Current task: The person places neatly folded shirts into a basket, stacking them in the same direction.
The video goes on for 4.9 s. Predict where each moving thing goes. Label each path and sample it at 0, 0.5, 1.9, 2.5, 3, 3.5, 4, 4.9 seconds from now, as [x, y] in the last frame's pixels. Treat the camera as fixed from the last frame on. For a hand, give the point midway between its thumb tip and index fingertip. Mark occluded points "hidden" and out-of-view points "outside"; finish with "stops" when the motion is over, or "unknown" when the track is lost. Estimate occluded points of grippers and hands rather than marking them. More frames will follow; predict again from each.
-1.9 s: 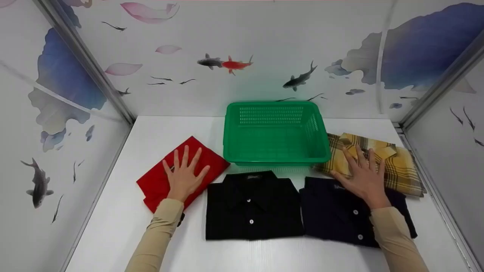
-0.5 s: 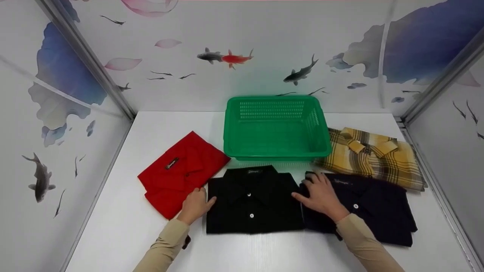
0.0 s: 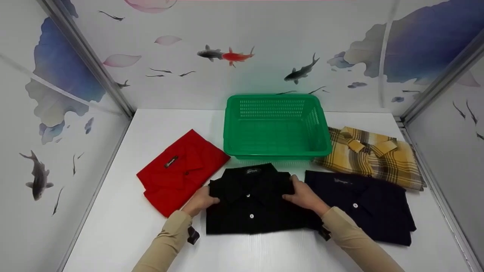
black folded shirt: [254, 202] [256, 204] [274, 126] [277, 124] [278, 123] [275, 134] stops
left hand: [220, 193] [216, 195] [235, 117] [240, 112] [242, 112] [242, 120] [235, 127] [276, 180]
right hand: [289, 187] [294, 190] [320, 121] [319, 115] [318, 114] [322, 127] [336, 136] [364, 161]

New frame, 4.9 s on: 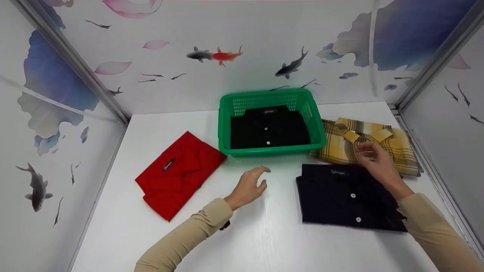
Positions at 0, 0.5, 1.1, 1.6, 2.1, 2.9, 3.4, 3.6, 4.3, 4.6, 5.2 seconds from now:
navy folded shirt: [352, 196] [352, 196] [354, 197] [351, 198] [341, 198] [326, 195] [306, 196] [300, 194] [283, 180] [281, 166] [277, 136]
left hand: [272, 175] [298, 194] [308, 195] [310, 192] [302, 188] [291, 189] [272, 193] [266, 192] [248, 181] [246, 167] [239, 139]
right hand: [359, 151] [386, 166] [399, 184] [385, 190] [373, 188] [361, 183] [343, 183] [338, 182] [326, 167] [325, 153] [320, 124]

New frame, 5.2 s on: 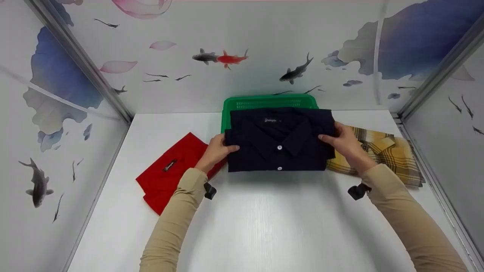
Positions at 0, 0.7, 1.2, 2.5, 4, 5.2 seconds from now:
navy folded shirt: [280, 141] [277, 121] [276, 126] [271, 131] stops
left hand: [242, 143] [240, 125] [241, 128] [216, 141] [147, 191] [158, 190]
right hand: [323, 130] [320, 112] [318, 118] [328, 136] [305, 163] [266, 180]

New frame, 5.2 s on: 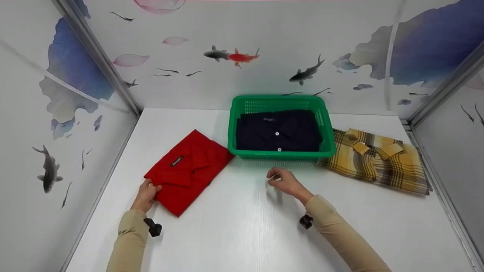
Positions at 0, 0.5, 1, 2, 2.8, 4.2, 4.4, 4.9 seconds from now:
red folded shirt: [188, 172] [185, 176] [184, 176] [188, 183] [191, 187] [256, 174] [267, 169] [280, 144]
left hand: [163, 183] [160, 188] [154, 187] [163, 184] [166, 181] [225, 161] [234, 156] [247, 132]
right hand: [271, 180] [238, 170] [231, 162] [216, 168] [225, 171] [298, 167] [309, 163] [321, 138]

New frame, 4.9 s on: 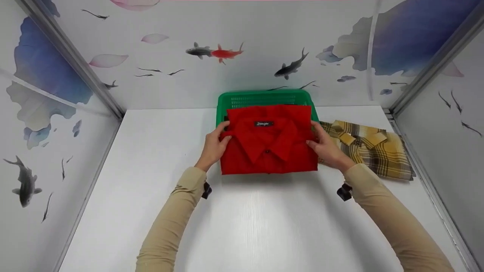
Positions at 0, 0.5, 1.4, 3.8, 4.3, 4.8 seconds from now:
red folded shirt: [268, 140] [266, 120] [267, 124] stops
yellow plaid folded shirt: [362, 150] [362, 150] [362, 150] [365, 164] hidden hidden
left hand: [235, 130] [235, 109] [232, 118] [240, 166] [269, 173] [297, 179]
right hand: [309, 132] [307, 112] [312, 117] [400, 181] unknown

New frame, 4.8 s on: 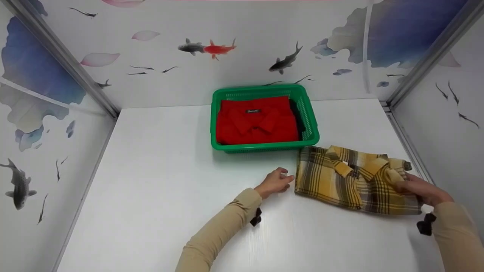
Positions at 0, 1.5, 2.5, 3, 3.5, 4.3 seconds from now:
yellow plaid folded shirt: hidden [338, 192] [285, 181] [275, 148] [266, 118] [261, 124]
left hand: [294, 175] [291, 179] [236, 177] [224, 148] [218, 120] [216, 122]

